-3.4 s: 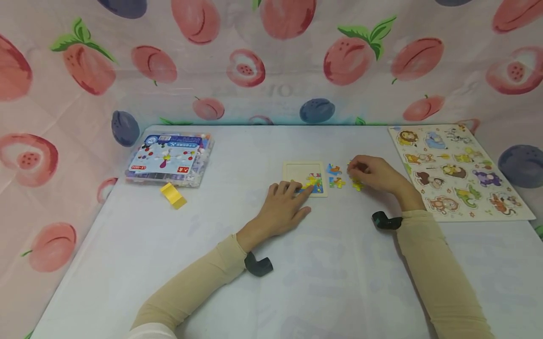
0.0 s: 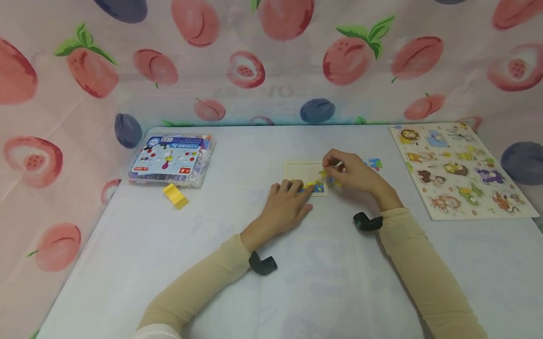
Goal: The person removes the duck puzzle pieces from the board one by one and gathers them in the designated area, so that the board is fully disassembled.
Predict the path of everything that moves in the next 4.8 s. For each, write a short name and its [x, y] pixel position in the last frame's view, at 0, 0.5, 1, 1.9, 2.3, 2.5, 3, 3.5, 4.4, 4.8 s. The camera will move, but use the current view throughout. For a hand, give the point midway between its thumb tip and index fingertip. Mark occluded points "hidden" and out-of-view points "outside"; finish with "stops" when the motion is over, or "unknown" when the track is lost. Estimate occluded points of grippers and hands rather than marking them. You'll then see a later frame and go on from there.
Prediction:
yellow and pink puzzle piece: [325, 174] [342, 171] [356, 174] [373, 177] [377, 180] stops
right hand: [326, 168] [343, 165] [356, 168] [374, 171] [376, 174] [375, 175] [374, 176] [365, 166] [294, 186] [296, 185]

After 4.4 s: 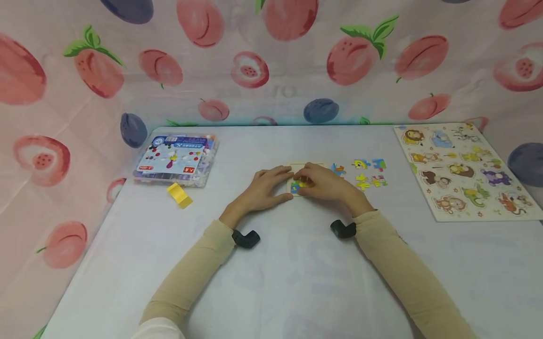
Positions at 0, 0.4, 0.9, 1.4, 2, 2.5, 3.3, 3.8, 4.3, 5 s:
blue and green corner puzzle piece: [296, 186] [297, 186] [299, 188] [302, 189] [312, 187] [323, 186] [339, 192] [342, 198] stops
right hand: [297, 186] [299, 185] [301, 184] [303, 185] [314, 183] [326, 179] [341, 185] [342, 192] [340, 194] [334, 186]

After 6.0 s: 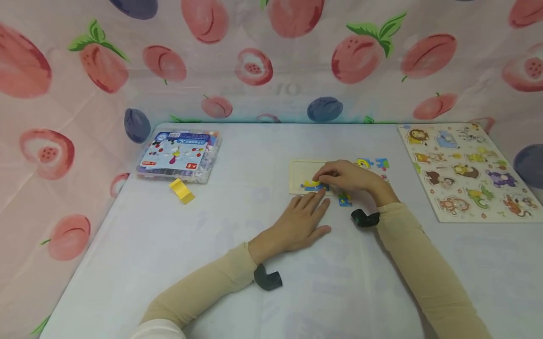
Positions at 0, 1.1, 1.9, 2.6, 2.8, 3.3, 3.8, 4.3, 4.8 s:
yellow and blue edge puzzle piece: [311, 186] [311, 185] [317, 182] [339, 182] [345, 183] [357, 186] [365, 192] [368, 197] [366, 197]
right hand: [318, 180] [319, 180] [323, 178] [346, 180] [352, 181] [363, 185] [371, 191] stops

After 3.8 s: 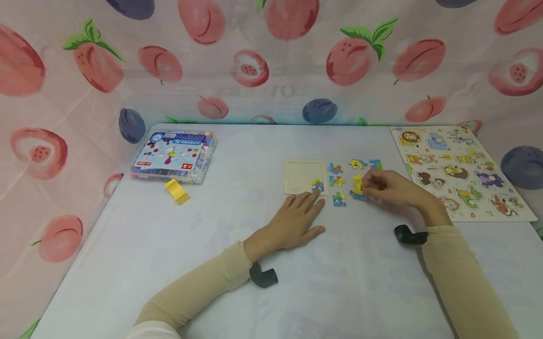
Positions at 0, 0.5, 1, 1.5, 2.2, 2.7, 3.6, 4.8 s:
right hand: [365, 191] [367, 194] [364, 195] [360, 189] [329, 184] [320, 185] [321, 184] [325, 177]

